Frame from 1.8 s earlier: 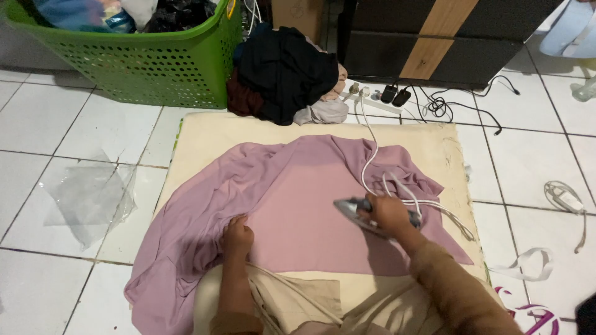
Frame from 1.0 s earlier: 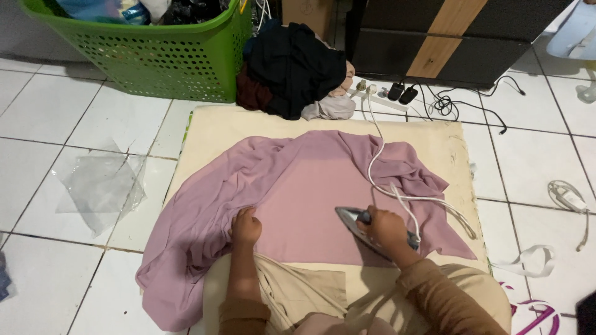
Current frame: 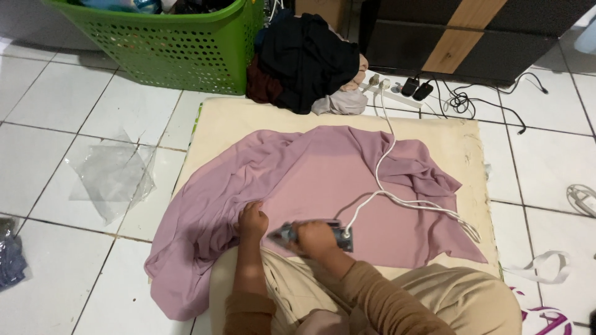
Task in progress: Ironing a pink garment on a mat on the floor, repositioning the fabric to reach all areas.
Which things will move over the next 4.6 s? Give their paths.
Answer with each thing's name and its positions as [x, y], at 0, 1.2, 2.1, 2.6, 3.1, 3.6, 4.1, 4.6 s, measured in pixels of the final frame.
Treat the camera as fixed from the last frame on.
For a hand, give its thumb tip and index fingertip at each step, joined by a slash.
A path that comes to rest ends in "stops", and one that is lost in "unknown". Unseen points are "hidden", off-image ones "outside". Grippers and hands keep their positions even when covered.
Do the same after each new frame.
pink garment: [304, 197] [304, 197] [304, 197] [304, 197] [314, 198] [332, 202] [333, 214] [383, 222]
clothes iron with white cord: [311, 237] [460, 179] [483, 135] [491, 129] stops
left hand: [258, 213]/[264, 204] [259, 212]/[264, 204] [259, 196]/[263, 189] [261, 161]/[251, 143] [262, 153]/[251, 129] [303, 171]/[310, 163] [288, 217]/[291, 201] [230, 165]/[249, 156]
right hand: [294, 242]/[300, 232] [487, 150]/[473, 168] [489, 142]/[495, 144] [394, 202]/[397, 176] [459, 153]/[462, 161] [436, 137]/[446, 120] [427, 210]/[427, 210] outside

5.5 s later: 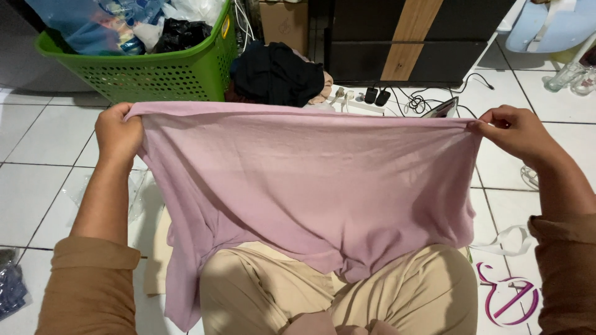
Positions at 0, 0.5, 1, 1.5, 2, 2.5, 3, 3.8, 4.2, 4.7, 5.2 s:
pink garment: [307, 181] [296, 191] [295, 242] [312, 221] [307, 209] [308, 205] [299, 199] [287, 204] stops
clothes iron with white cord: [442, 111] [442, 111] [442, 111] [442, 111] [442, 111] [442, 111] [442, 111] [419, 90] [337, 187] [326, 207] [332, 169]
left hand: [135, 121]/[144, 112] [101, 142]/[110, 128] [54, 197]/[64, 185] [187, 153]/[188, 153] [216, 153]/[216, 158] [248, 159]/[231, 146] [336, 275]/[332, 247] [339, 278]/[350, 270] [319, 253]/[310, 235] [273, 254]/[270, 245] [273, 258]/[269, 256]
right hand: [475, 127]/[477, 131] [487, 172]/[497, 177] [569, 236]/[561, 241] [408, 167]/[405, 163] [383, 152]/[385, 156] [387, 146]/[392, 145] [432, 144]/[450, 145] [419, 105]/[422, 105] [330, 185]/[331, 177] [310, 211]/[320, 200] [315, 169]/[327, 163]

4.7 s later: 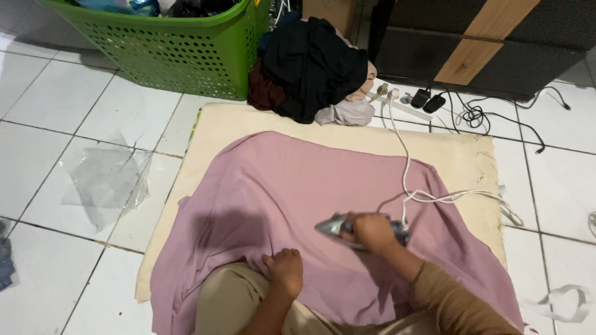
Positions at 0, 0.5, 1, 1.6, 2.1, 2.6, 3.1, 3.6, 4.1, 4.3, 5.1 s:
clothes iron with white cord: [361, 231] [373, 185] [345, 184] [323, 210] [314, 178] [315, 158] [328, 209] [399, 174] [361, 166] [329, 172] [331, 167]
left hand: [291, 270]/[289, 259] [292, 277]/[287, 273] [282, 234]/[273, 221] [268, 226]/[254, 221] [254, 227]/[244, 228] [255, 229]/[247, 230] [252, 227]/[244, 225] [256, 230]/[249, 234] [260, 228]/[249, 232] [260, 226]/[248, 229] [257, 226]/[249, 227]
right hand: [342, 233]/[356, 222] [354, 181]/[369, 176] [327, 184]/[338, 175] [307, 221]/[310, 205] [297, 177]/[306, 168] [295, 155]/[307, 147] [308, 207]/[321, 200] [379, 164]/[394, 163] [342, 161]/[356, 154] [312, 172]/[320, 165] [314, 164]/[327, 160]

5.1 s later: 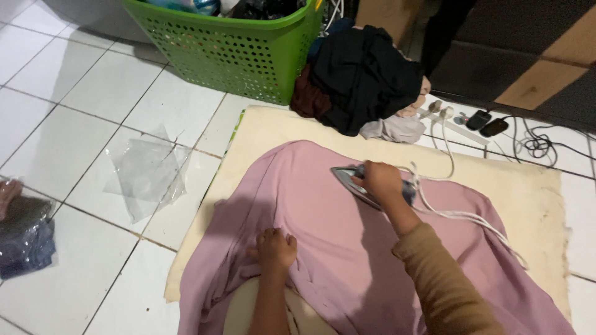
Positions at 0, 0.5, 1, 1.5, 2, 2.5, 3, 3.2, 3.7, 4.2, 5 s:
clothes iron with white cord: [372, 184] [446, 210] [413, 261] [422, 193] [351, 198] [344, 210] [428, 208] [441, 187] [587, 187] outside outside
left hand: [290, 238]/[281, 237] [290, 247]/[279, 240] [287, 241]/[272, 236] [287, 245]/[274, 235] [279, 244]/[270, 229] [284, 243]/[277, 234] [282, 241]/[277, 228] [281, 239]/[275, 224] [285, 235]/[275, 230] [286, 237]/[277, 228] [289, 238]/[279, 230]
right hand: [356, 180]/[370, 177] [423, 198]/[439, 195] [390, 263]/[403, 253] [400, 189]/[414, 180] [337, 203]/[341, 188] [322, 208]/[335, 198] [409, 197]/[426, 197] [418, 175]/[437, 176] outside outside outside

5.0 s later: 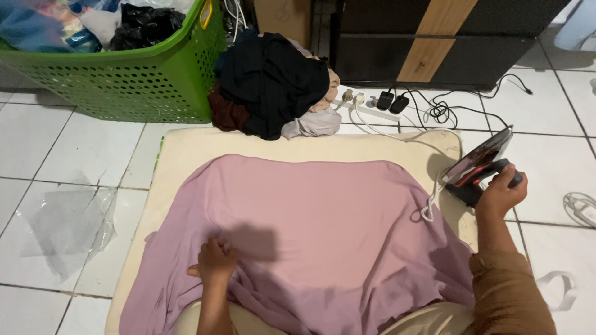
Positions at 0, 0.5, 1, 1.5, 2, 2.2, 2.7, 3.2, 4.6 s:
pink garment: [296, 236] [296, 236] [296, 236] [297, 232] [298, 218] [294, 219] [297, 218] [295, 234] [297, 232]
left hand: [230, 251]/[221, 245] [233, 248]/[225, 246] [233, 221]/[226, 203] [229, 205]/[227, 203] [242, 155]/[231, 141] [258, 191]/[251, 179] [250, 288]/[249, 286] [250, 256]/[247, 250] [356, 334]/[355, 328]
right hand: [512, 167]/[505, 172] [506, 188]/[493, 188] [449, 202]/[453, 192] [384, 200]/[384, 195] [384, 133]/[388, 122] [358, 167]/[352, 159] [347, 311]/[347, 306] [346, 271]/[351, 269] [491, 186]/[499, 186]

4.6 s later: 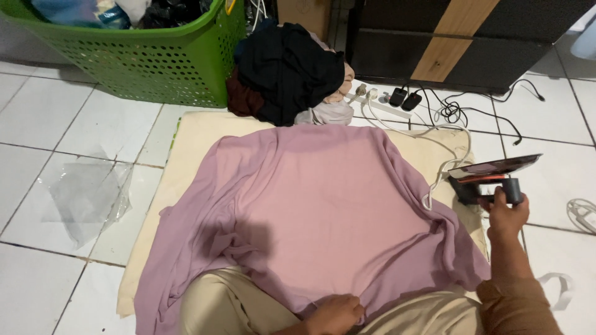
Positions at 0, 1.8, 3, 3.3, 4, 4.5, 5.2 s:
clothes iron with white cord: [489, 181] [340, 187] [325, 232] [358, 187] [323, 253] [297, 247] [378, 192]
left hand: [357, 320]/[357, 314] [335, 311]/[322, 306] [254, 225]/[253, 217] [256, 225]/[250, 216] [252, 228]/[246, 215] stops
right hand: [501, 189]/[508, 189] [324, 183]/[335, 179] [304, 235]/[316, 226] [339, 187]/[351, 176] [300, 264]/[314, 252] [276, 257]/[285, 242] [354, 184]/[373, 183]

